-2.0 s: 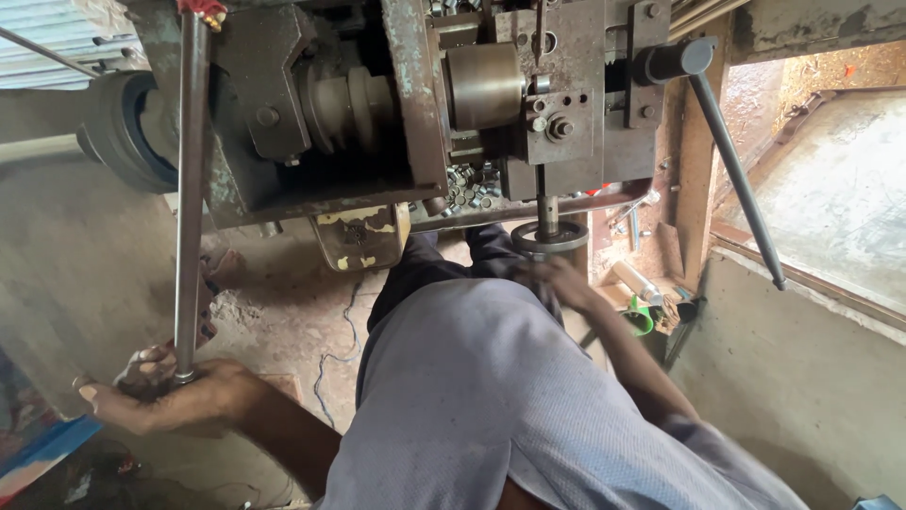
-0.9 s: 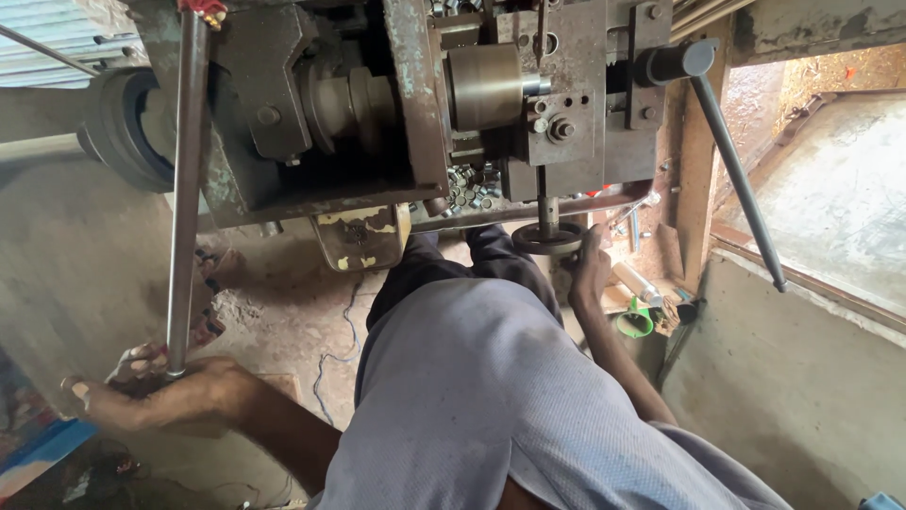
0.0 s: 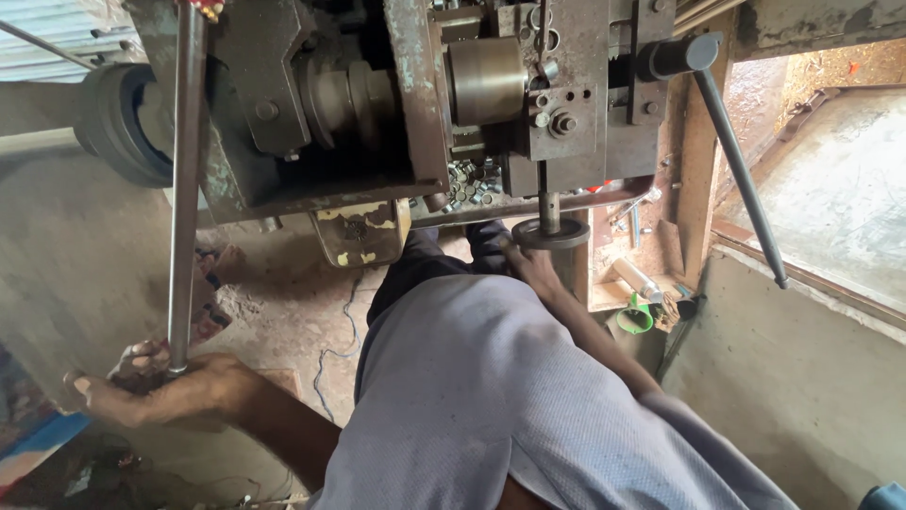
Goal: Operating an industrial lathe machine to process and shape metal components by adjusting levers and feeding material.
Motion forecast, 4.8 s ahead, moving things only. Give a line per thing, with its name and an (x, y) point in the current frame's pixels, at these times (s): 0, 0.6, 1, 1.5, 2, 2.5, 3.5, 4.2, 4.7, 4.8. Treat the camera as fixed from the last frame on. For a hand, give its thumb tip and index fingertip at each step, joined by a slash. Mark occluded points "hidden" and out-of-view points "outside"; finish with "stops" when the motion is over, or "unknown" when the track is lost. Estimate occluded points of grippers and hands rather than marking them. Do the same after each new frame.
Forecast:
long steel lever with red cloth: (185, 187) (206, 187) (188, 188) stops
left hand: (103, 402)/(79, 363) (149, 384)/(97, 380) (105, 406)/(78, 367) (101, 406)/(88, 365) (121, 414)/(90, 372) (133, 407)/(101, 368) (99, 407)/(81, 369) (151, 398)/(97, 381) (111, 405)/(91, 373) (163, 395)/(101, 383)
right hand: (520, 238)/(523, 239) (545, 235)/(534, 234) (575, 247)/(568, 243) (611, 227)/(572, 239) (609, 225)/(572, 242) (583, 255)/(569, 255) (516, 254)/(515, 252) (611, 224)/(571, 237) (534, 239)/(530, 243) (571, 244)/(562, 251)

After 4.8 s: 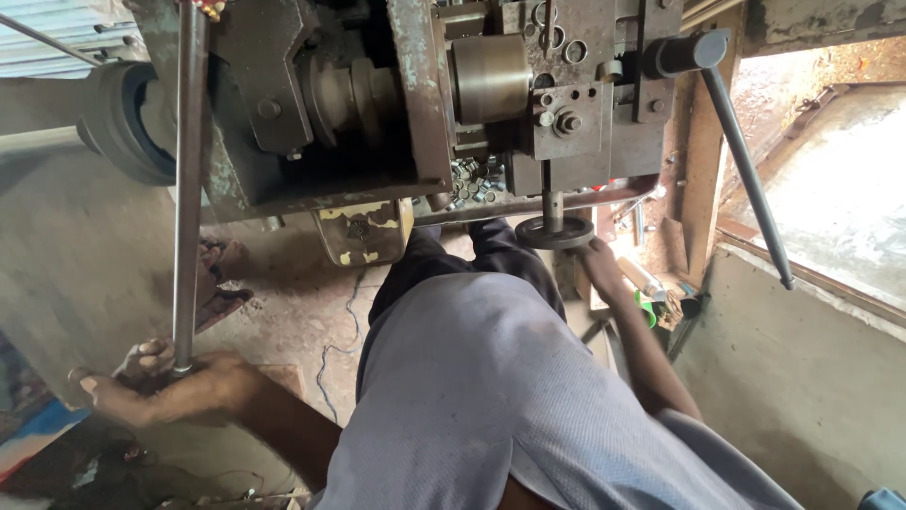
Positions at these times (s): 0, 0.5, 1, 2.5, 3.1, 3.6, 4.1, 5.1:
left hand: (162, 389)/(100, 376) (161, 356)/(102, 380) (107, 404)/(78, 364) (185, 393)/(104, 380) (100, 394)/(77, 360) (106, 402)/(79, 364) (103, 405)/(78, 364) (165, 366)/(102, 385)
right hand: (573, 243)/(564, 250) (533, 246)/(531, 239) (524, 255)/(522, 255) (543, 268)/(526, 257) (560, 258)/(564, 239) (601, 231)/(572, 229) (619, 222)/(583, 250) (550, 242)/(530, 237)

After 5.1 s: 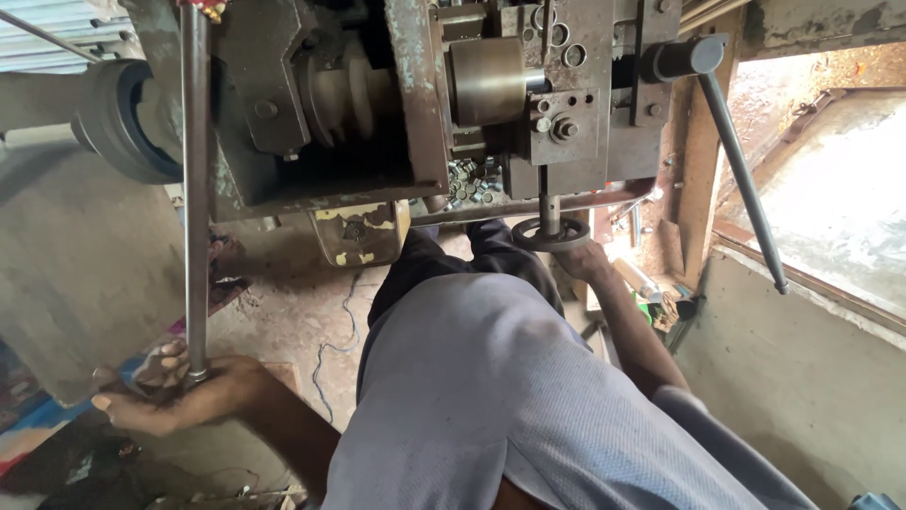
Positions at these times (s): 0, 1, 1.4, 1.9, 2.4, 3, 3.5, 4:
left hand: (160, 370)/(96, 390) (145, 385)/(96, 379) (145, 396)/(91, 376) (126, 407)/(85, 370) (172, 347)/(116, 388) (148, 375)/(91, 381) (167, 390)/(96, 379) (159, 385)/(93, 377)
right hand: (546, 242)/(526, 237) (613, 226)/(576, 240) (613, 225)/(582, 246) (564, 247)/(556, 250) (529, 237)/(534, 242) (527, 257)/(525, 258) (612, 224)/(575, 244) (522, 239)/(520, 242)

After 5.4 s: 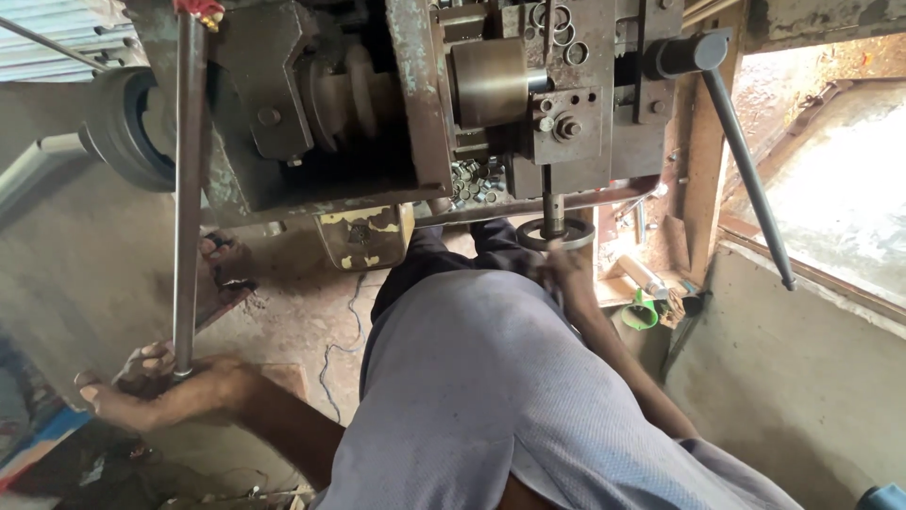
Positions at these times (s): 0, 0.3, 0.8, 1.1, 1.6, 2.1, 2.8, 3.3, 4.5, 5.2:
long steel lever with red cloth: (187, 191) (186, 191) (188, 190) (194, 189) (206, 190) (189, 187) stops
left hand: (136, 407)/(86, 380) (145, 413)/(98, 377) (137, 407)/(98, 375) (176, 385)/(102, 382) (193, 347)/(129, 390) (103, 398)/(87, 359) (104, 398)/(89, 359) (144, 410)/(101, 368) (107, 391)/(89, 357) (105, 400)/(88, 360)
right hand: (540, 255)/(532, 258) (617, 221)/(576, 234) (614, 225)/(574, 250) (535, 236)/(530, 244) (548, 240)/(535, 235) (568, 241)/(566, 233) (618, 221)/(579, 232) (548, 235)/(535, 249) (571, 240)/(566, 234) (620, 222)/(580, 236)

